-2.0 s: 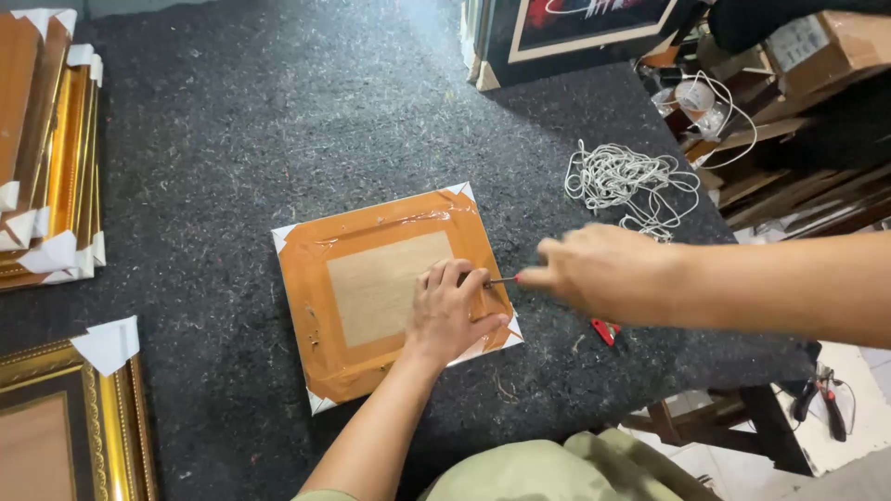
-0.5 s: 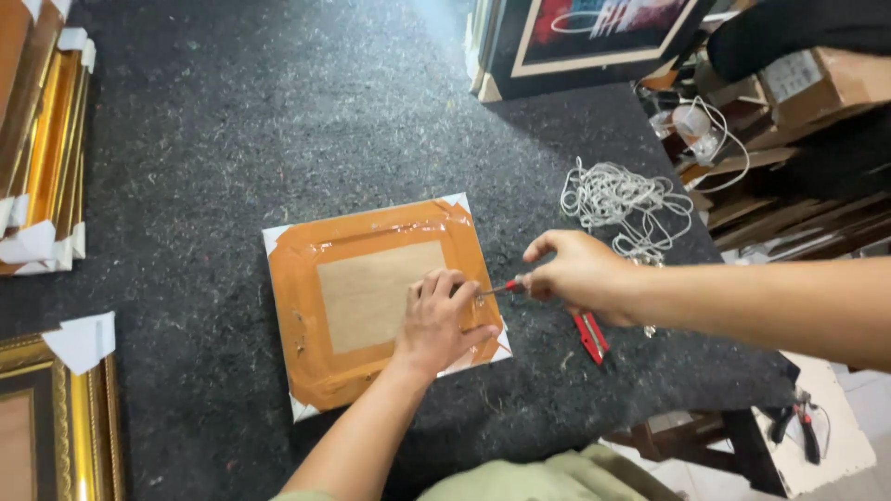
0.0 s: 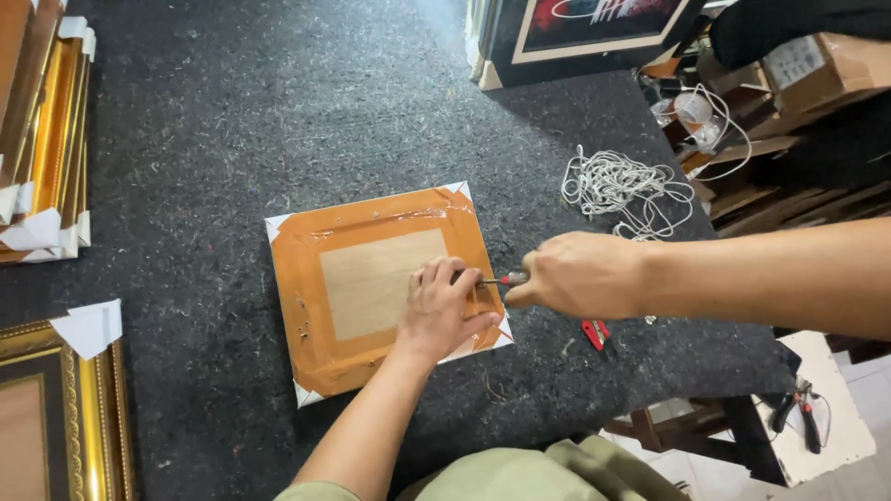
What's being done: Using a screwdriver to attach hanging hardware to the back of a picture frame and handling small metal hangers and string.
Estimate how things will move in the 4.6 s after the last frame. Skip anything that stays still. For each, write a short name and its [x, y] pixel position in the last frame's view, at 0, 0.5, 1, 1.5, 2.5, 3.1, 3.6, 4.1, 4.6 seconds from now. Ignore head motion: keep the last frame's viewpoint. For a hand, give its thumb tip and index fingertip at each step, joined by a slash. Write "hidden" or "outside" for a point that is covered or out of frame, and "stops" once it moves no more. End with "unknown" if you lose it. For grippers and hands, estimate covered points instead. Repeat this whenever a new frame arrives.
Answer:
screwdriver with red and dark handle: [518, 278] [529, 266] [533, 274] [522, 274] [510, 280] [513, 272] [524, 266] [507, 283] [535, 343]
right hand: [542, 287]/[520, 296] [536, 266]/[543, 242] [536, 281]/[519, 285] [567, 268]/[535, 268] [540, 286]/[515, 296] [561, 256]/[525, 261] [533, 242]/[546, 261] [515, 281]/[511, 284] [543, 370]/[543, 386]

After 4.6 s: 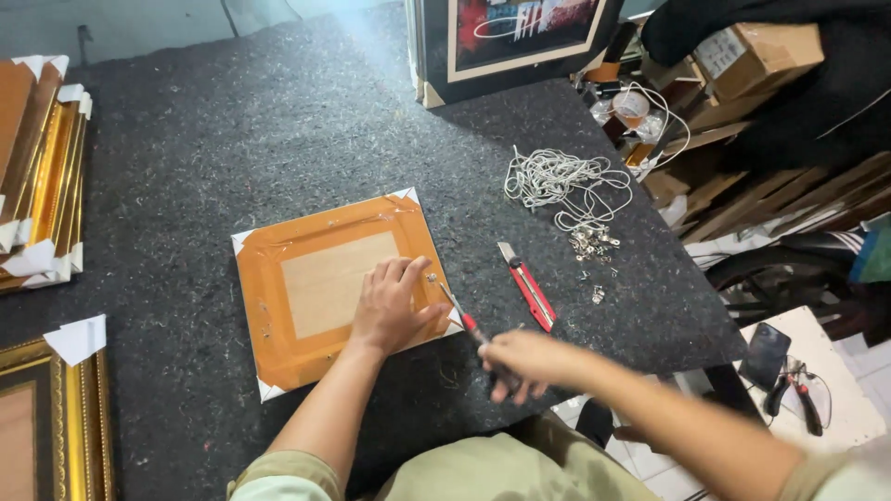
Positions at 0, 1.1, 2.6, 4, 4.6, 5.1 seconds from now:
screwdriver with red and dark handle: [472, 327] [451, 260] stops
left hand: [442, 309]/[427, 264] [274, 418]/[222, 405] [276, 417]/[224, 405] [613, 270]/[611, 247] [592, 276]/[592, 284] [569, 267]/[569, 270]
right hand: [481, 352]/[487, 370] [462, 306]/[448, 278] [465, 309]/[451, 281] [621, 247]/[618, 250] [618, 264]/[603, 277] [586, 254]/[587, 248]

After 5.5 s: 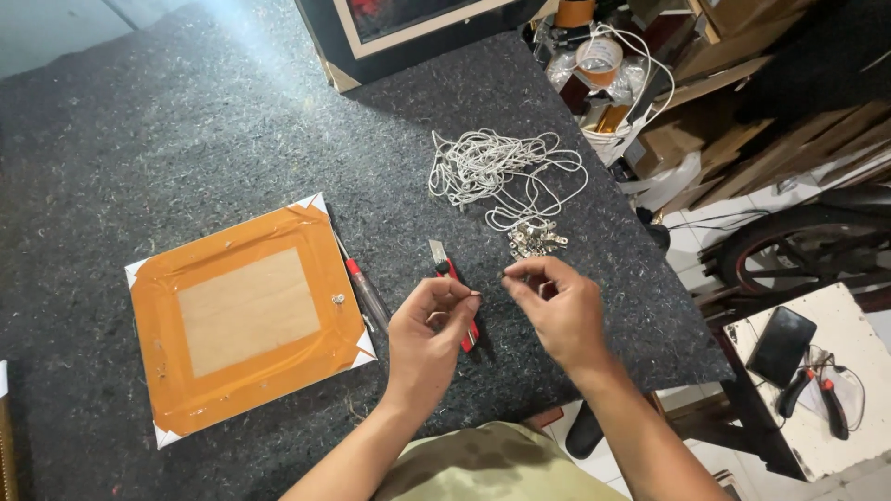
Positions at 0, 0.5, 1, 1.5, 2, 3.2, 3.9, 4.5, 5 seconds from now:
right hand: [505, 282]/[506, 275] [489, 305]/[494, 269] [485, 309]/[487, 279] [493, 302]/[499, 279] [489, 306]/[511, 297] [571, 257]/[560, 248] [549, 266]/[552, 262] [549, 275]/[548, 261] [480, 299]/[479, 284]

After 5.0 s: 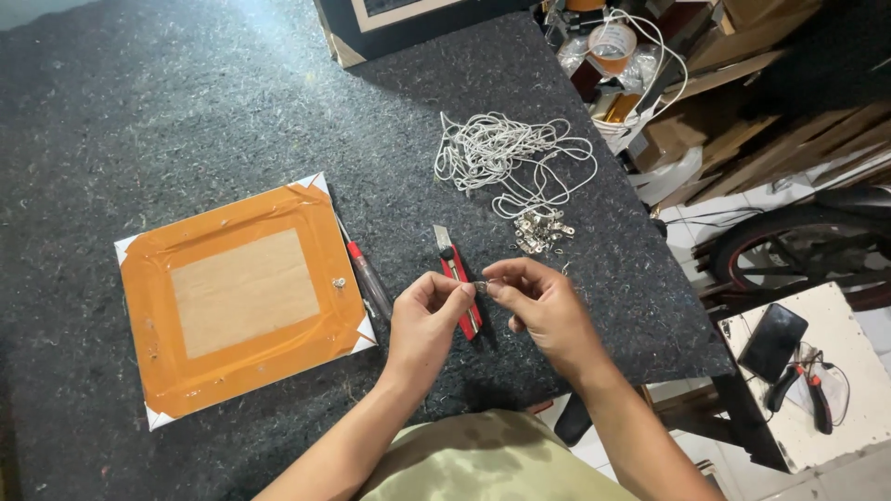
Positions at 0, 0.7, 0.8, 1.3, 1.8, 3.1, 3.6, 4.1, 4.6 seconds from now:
small metal hanger plate: [477, 285] [476, 287] [474, 289] [484, 290] [493, 294] [499, 296] [483, 289] [478, 287] [474, 276]
left hand: [471, 289]/[469, 292] [470, 296]/[476, 305] [473, 299]/[475, 307] [480, 295]/[482, 297] [489, 298]/[491, 302] [494, 300]/[496, 303] [473, 296]/[474, 299] [470, 293]/[473, 293] [465, 283]/[469, 289]
right hand: [487, 289]/[486, 273] [479, 294]/[474, 279] [484, 293]/[478, 283] [489, 291]/[485, 284] [491, 300]/[492, 290] [496, 307]/[501, 296] [527, 262]/[520, 254] [513, 253]/[512, 248] [492, 280]/[487, 264]

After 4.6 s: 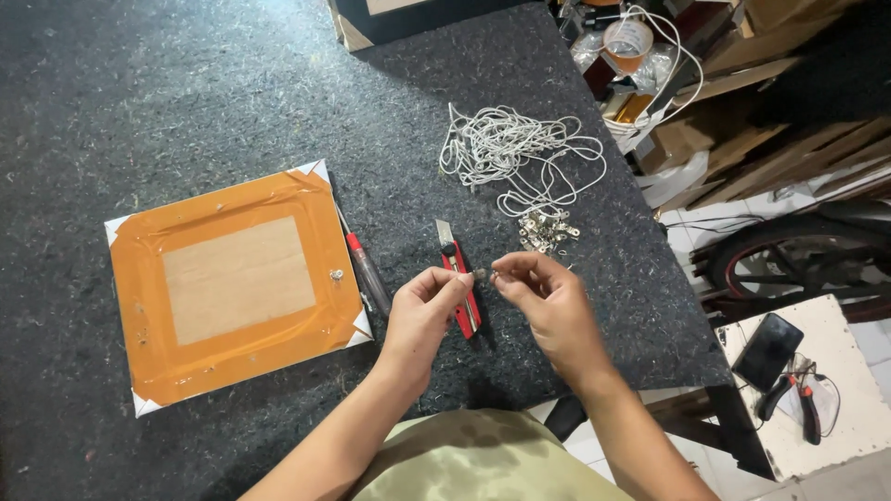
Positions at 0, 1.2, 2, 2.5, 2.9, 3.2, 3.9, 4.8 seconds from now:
small metal hanger plate: [477, 276] [487, 285] [498, 291] [499, 287] [493, 288] [494, 287] [493, 283] [503, 288]
left hand: [468, 282]/[471, 288] [484, 290]/[484, 295] [490, 296]/[493, 300] [491, 292]/[494, 299] [483, 290]/[488, 294] [484, 286]/[491, 291] [486, 282]/[491, 288] [493, 293]/[496, 294]
right hand: [496, 280]/[492, 264] [490, 295]/[496, 274] [499, 302]/[506, 288] [501, 294]/[508, 284] [495, 299]/[499, 288] [496, 297]/[501, 285] [497, 293]/[503, 279] [491, 301]/[501, 281]

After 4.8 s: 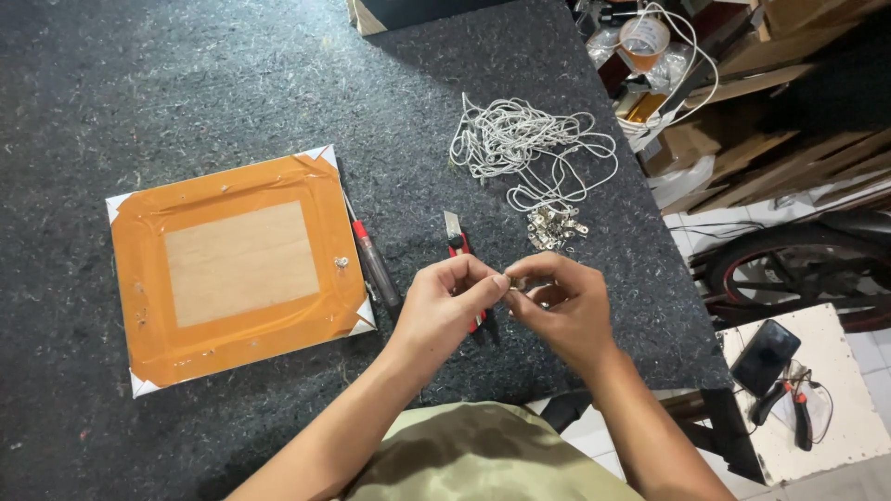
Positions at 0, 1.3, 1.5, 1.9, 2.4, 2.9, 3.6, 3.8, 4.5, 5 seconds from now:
small metal hanger plate: [514, 283] [504, 285] [506, 286] [503, 282] [510, 291] [496, 301] [449, 330] [406, 324] [308, 335] [296, 320]
small metal hanger ring: [519, 283] [508, 287] [509, 287] [506, 282] [513, 291] [486, 309] [450, 332] [407, 324] [309, 337] [298, 321]
tiny metal screw: hidden hidden hidden hidden hidden hidden [553, 284] [550, 284] [434, 302] [310, 320]
left hand: [504, 287]/[507, 288] [521, 299]/[498, 284] [520, 299]/[495, 285] [497, 285]/[497, 285] [507, 293]/[514, 272] [493, 307]/[492, 298] [444, 335]/[450, 330] [406, 332]/[409, 318] [301, 349]/[309, 323] [281, 334]/[283, 314]
right hand: [501, 295]/[512, 275] [516, 282]/[527, 269] [520, 281]/[536, 276] [515, 279]/[535, 273] [517, 285]/[524, 258] [541, 297]/[543, 286] [558, 288]/[556, 288] [558, 287]/[556, 287] [430, 310]/[442, 290] [314, 336]/[317, 311]

